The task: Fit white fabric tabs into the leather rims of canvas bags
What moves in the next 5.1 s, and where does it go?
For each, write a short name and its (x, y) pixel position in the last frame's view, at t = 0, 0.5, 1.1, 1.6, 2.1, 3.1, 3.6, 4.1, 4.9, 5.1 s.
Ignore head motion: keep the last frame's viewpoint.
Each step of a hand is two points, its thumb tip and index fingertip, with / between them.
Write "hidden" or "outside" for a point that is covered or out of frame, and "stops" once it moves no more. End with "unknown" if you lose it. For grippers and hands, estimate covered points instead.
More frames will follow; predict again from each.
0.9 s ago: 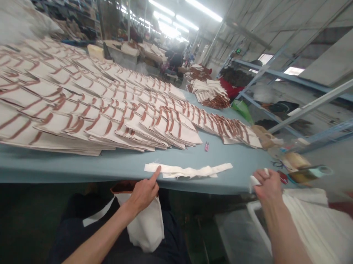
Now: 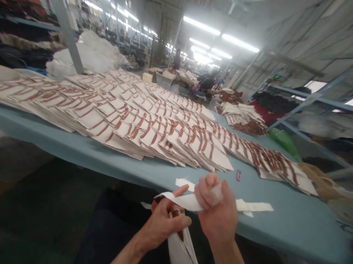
white fabric strip: (188, 201) (175, 206) (169, 224) (170, 232) (165, 211) (168, 225) (170, 234) (163, 224) (163, 220) (162, 221)
canvas bag with brown leather rim: (176, 236) (169, 236) (157, 241) (158, 249) (154, 243) (148, 248) (149, 233) (143, 233) (145, 228) (144, 229)
left hand: (192, 221)/(191, 203) (175, 195)/(170, 209) (173, 218)/(178, 226) (174, 225)/(177, 235) (176, 220)/(171, 238) (152, 238)/(153, 257) (156, 212)/(154, 227) (148, 211)/(149, 231) (148, 206)/(153, 214) (148, 211)/(152, 219)
right hand: (220, 177)/(210, 189) (207, 206)/(200, 220) (181, 219)/(177, 202) (170, 229)/(167, 219) (168, 209)/(163, 217) (170, 217)/(171, 236) (161, 224)/(160, 239) (156, 215)/(158, 231) (156, 210)/(157, 225) (155, 210)/(156, 224)

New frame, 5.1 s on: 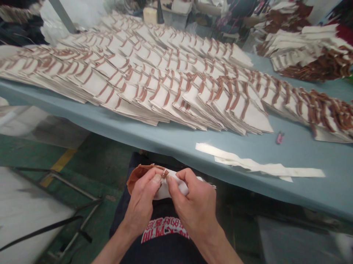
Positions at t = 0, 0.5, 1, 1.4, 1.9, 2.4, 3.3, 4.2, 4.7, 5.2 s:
white fabric strip: (179, 183) (178, 185) (178, 186) (180, 188) (176, 207) (182, 218) (168, 230) (168, 221) (172, 224) (176, 226)
canvas bag with brown leather rim: (163, 187) (162, 188) (164, 188) (163, 186) (159, 193) (168, 208) (171, 206) (174, 204) (174, 205) (179, 207)
left hand: (163, 175)/(170, 181) (168, 182)/(168, 187) (167, 180)/(168, 185) (165, 183)/(167, 192) (161, 190)/(165, 201) (166, 186)/(168, 195) (164, 188)/(164, 198) (157, 184)/(168, 189) (162, 187)/(175, 191) (165, 186)/(175, 189)
right hand: (171, 174)/(174, 185) (171, 175)/(174, 187) (171, 177)/(173, 187) (173, 178)/(175, 191) (167, 187)/(176, 195) (185, 174)/(185, 179) (170, 188)/(185, 190) (179, 185)/(184, 191) (179, 189)/(183, 190) (178, 191)/(185, 192)

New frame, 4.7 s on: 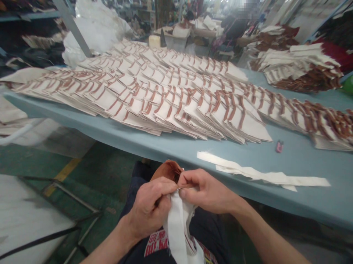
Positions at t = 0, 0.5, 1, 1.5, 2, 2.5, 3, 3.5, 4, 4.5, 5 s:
white fabric strip: (176, 227) (180, 230) (184, 231) (185, 235) (181, 240) (183, 243) (191, 248) (197, 252) (195, 243) (187, 251) (190, 245)
canvas bag with brown leather rim: (178, 209) (182, 211) (182, 210) (181, 213) (183, 215) (185, 216) (185, 218) (188, 218) (191, 217) (184, 218) (186, 215)
left hand: (167, 193)/(179, 195) (170, 192)/(179, 194) (177, 184)/(172, 203) (179, 197)/(173, 209) (183, 203)/(173, 213) (185, 205)/(172, 216) (186, 213)/(174, 221) (201, 222)/(178, 228) (188, 218)/(175, 229) (182, 216)/(175, 231) (187, 218)/(177, 230)
right hand: (183, 195)/(186, 196) (181, 196)/(188, 198) (195, 195)/(194, 202) (189, 198)/(189, 205) (185, 202)/(188, 211) (193, 208)/(189, 218) (194, 200)/(198, 210) (197, 198)/(203, 208) (207, 211)/(195, 208) (184, 222)/(204, 227) (190, 223)/(203, 229)

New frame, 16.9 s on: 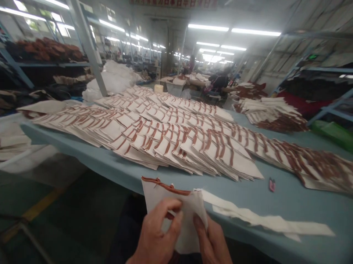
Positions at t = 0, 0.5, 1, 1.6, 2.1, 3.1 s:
canvas bag with brown leather rim: (176, 213) (184, 230) (183, 231) (178, 247) (176, 247) (173, 236)
left hand: (178, 212)/(183, 206) (175, 212)/(182, 207) (182, 227)/(182, 239) (177, 238)/(176, 258) (178, 241)/(181, 259) (170, 240)/(174, 249)
right hand: (195, 218)/(187, 208) (197, 236)/(185, 225) (193, 235)/(183, 233) (178, 233)/(179, 242) (179, 236)/(182, 242) (181, 237)/(178, 246)

